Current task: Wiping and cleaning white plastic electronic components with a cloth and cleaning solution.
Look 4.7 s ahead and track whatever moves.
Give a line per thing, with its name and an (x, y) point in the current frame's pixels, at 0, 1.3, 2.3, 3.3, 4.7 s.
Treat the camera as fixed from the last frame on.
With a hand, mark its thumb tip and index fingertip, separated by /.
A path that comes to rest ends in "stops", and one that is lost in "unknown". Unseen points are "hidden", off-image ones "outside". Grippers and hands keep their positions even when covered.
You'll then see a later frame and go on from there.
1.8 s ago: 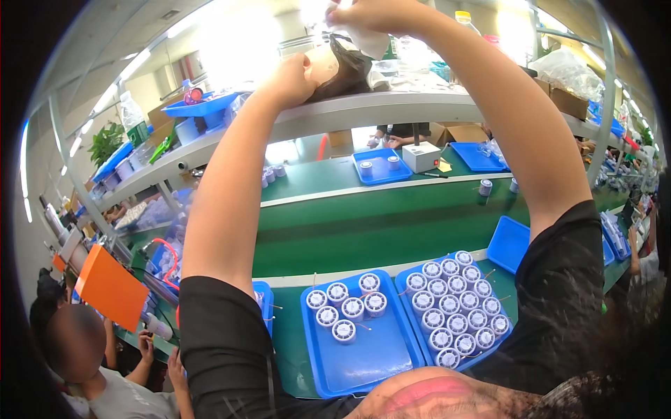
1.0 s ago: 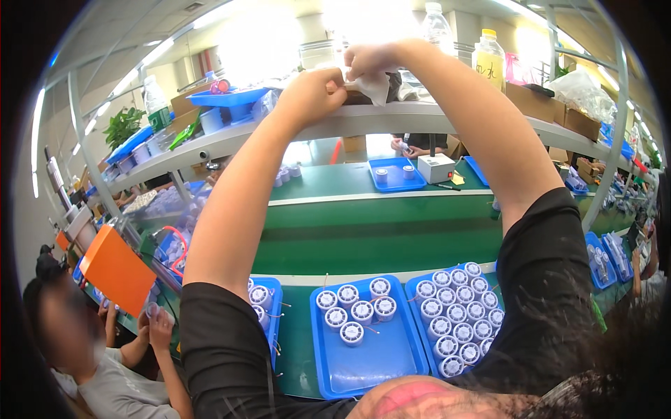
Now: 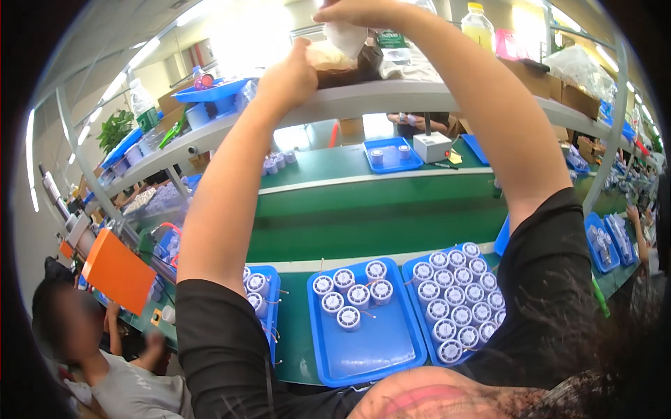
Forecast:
white wiping cloth: (346, 37) (408, 373) (383, 395) (403, 354) (427, 331)
white cylindrical component with wire: hidden (309, 346) (252, 343) (291, 352) (389, 353)
left hand: (310, 66)/(309, 48) (385, 366)/(389, 369) (246, 345)/(234, 322) (271, 366)/(248, 338) (390, 374)/(369, 341)
right hand: (320, 19)/(321, 21) (437, 349)/(413, 352) (402, 390)/(371, 388) (422, 336)/(399, 334) (426, 327)/(420, 322)

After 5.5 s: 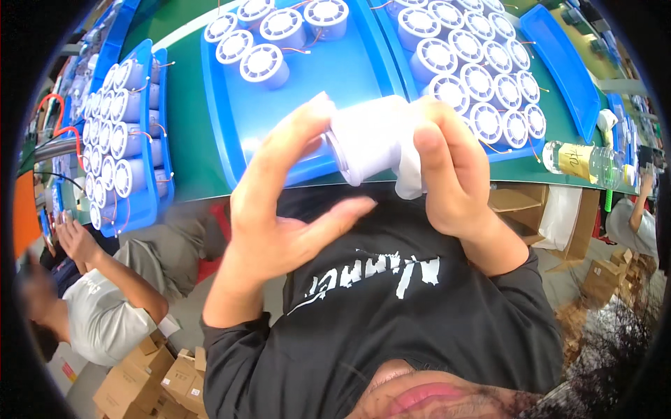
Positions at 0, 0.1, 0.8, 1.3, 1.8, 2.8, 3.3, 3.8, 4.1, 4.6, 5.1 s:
white wiping cloth: (410, 159) (405, 155) (388, 154) (391, 156) (414, 120) (433, 112) (399, 131) (448, 147) (447, 138) (403, 116) (386, 114)
white cylindrical component with wire: (369, 138) (365, 140) (358, 137) (354, 146) (325, 145) (348, 152) (347, 152) (295, 116) (271, 104) stops
left hand: (357, 190)/(325, 113) (361, 196)/(316, 106) (350, 180)/(307, 102) (339, 181)/(318, 108) (315, 189)/(273, 116) (331, 189)/(275, 115) (321, 189)/(274, 123) (287, 136)/(290, 95) (369, 201)/(358, 131) (350, 68)/(398, 61) (355, 90)/(385, 66)
right hand: (420, 132)/(404, 144) (405, 155)/(408, 149) (386, 141)/(392, 147) (382, 170)/(395, 156) (461, 62)/(387, 68) (471, 104)/(441, 82) (404, 158)/(379, 111) (491, 138)/(456, 119) (498, 131)/(450, 103) (466, 128)/(420, 104) (497, 172)/(484, 173)

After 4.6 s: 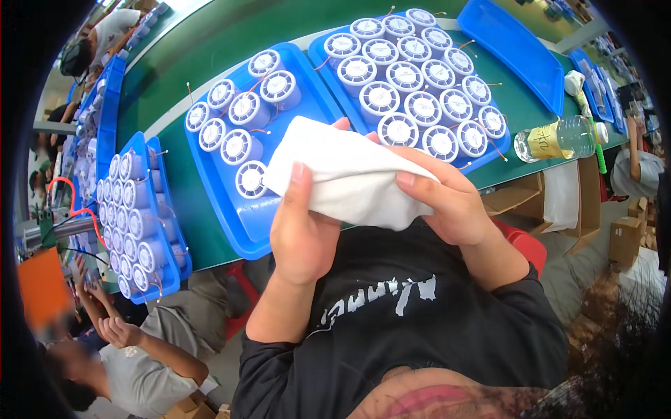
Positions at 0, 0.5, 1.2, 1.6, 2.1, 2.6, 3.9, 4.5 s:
white wiping cloth: (351, 176) (342, 175) (335, 177) (349, 173) (337, 166) (322, 162) (322, 168) (316, 170)
clear bottle with yellow label: (558, 139) (558, 139) (558, 139) (558, 139) (559, 142) (532, 117) (425, 200) (562, 94)
left hand: (293, 155)/(340, 125) (309, 164)/(333, 130) (297, 173)/(337, 136) (316, 157)/(350, 135) (320, 162)/(334, 133) (260, 158)/(318, 117) (272, 165)/(325, 128) (302, 165)/(325, 138)
right hand: (406, 169)/(368, 156) (458, 191)/(448, 196) (383, 193)/(378, 171) (461, 162)/(465, 137) (548, 164)/(570, 138) (538, 174)/(539, 114) (497, 218)/(463, 160) (547, 124)/(564, 90)

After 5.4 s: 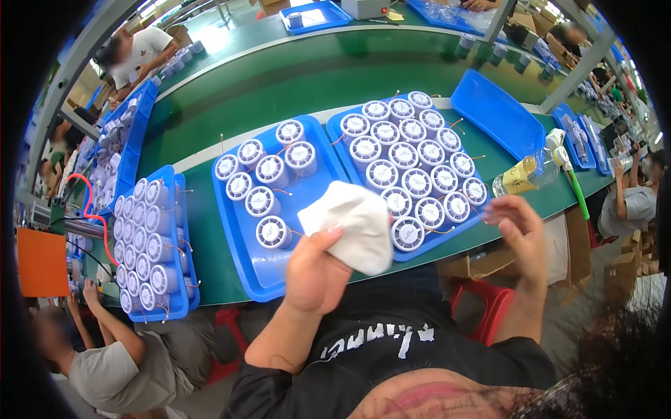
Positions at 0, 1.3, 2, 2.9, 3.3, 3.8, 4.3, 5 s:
white wiping cloth: (351, 225) hidden (477, 234) (361, 118) (333, 112) (429, 205) (341, 326) (336, 332)
white cylindrical component with wire: (164, 279) (164, 279) (164, 279) (164, 279) (164, 279) (164, 279) (161, 296) (158, 301)
blue tray full of components: (411, 168) (411, 168) (410, 170) (321, 90) (295, 83) (297, 104) stops
left hand: (337, 226)/(360, 195) (338, 372)/(349, 352) (239, 254)/(216, 231) (272, 294)/(248, 269) (265, 283)/(240, 257) (194, 290)/(182, 269) (158, 313)/(147, 283) (164, 316)/(141, 288)
right hand: (500, 225)/(492, 198) (457, 247)/(446, 245) (484, 211)/(475, 207) (360, 101)/(356, 104) (339, 96)/(331, 102) (444, 194)/(422, 183) (355, 307)/(331, 315) (350, 309)/(328, 324)

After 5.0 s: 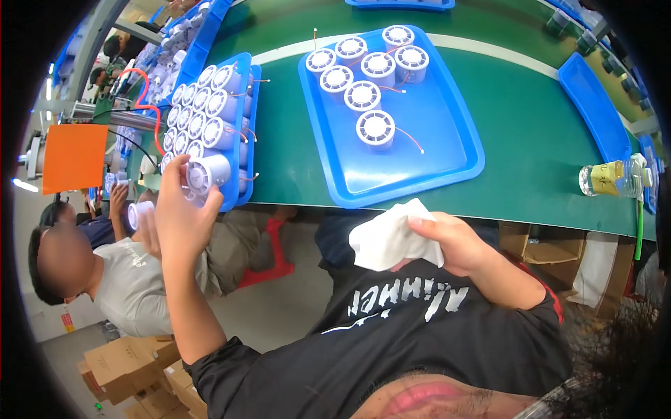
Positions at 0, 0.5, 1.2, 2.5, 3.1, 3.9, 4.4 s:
white wiping cloth: (391, 237) (382, 177) (442, 306) (469, 176) (487, 180) (472, 166) (455, 160)
white cylindrical component with wire: (207, 174) (381, 193) (438, 275) (436, 176) (451, 175) (418, 176) (422, 198)
left hand: (210, 190)/(190, 160) (392, 208)/(372, 153) (401, 280)/(432, 244) (415, 206)/(407, 142) (427, 216)/(407, 140) (396, 199)/(389, 155) (401, 213)/(403, 202)
right hand: (414, 214)/(385, 225) (399, 206)/(390, 160) (427, 218)/(400, 270) (466, 177)/(461, 189) (484, 189)/(477, 180) (518, 134)/(459, 135) (470, 173)/(451, 156)

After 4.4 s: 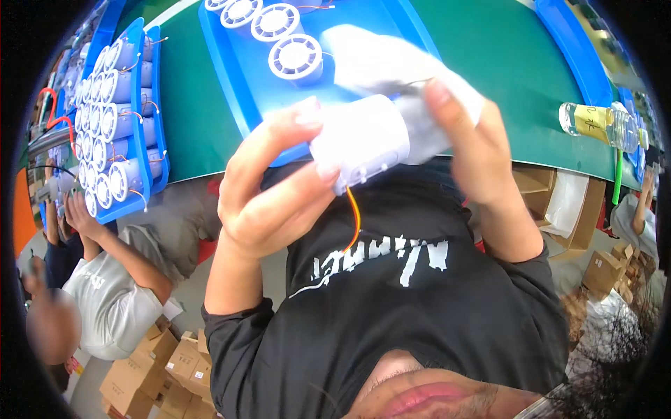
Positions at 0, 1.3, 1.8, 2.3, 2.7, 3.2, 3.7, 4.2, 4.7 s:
white wiping cloth: (404, 84) (430, 90) outside outside (484, 72) (467, 77) (416, 79) (412, 94) (415, 92)
white cylindrical component with wire: (361, 140) (307, 84) (276, 78) stops
empty blue tray: hidden hidden hidden outside (482, 22) (500, 47) stops
left hand: (334, 165)/(331, 151) (301, 105)/(295, 57) (225, 107)/(217, 89) (234, 104)/(231, 97) (252, 110)/(232, 89) (241, 109)/(218, 84) (242, 115)/(224, 102) (245, 116)/(226, 99) (245, 112)/(226, 96)
right hand: (429, 101)/(397, 81) (450, 88)/(418, 73) outside outside (495, 62)/(476, 67) (494, 71)/(462, 71) (441, 55)/(411, 58) (436, 69)/(405, 71) (439, 69)/(418, 69)

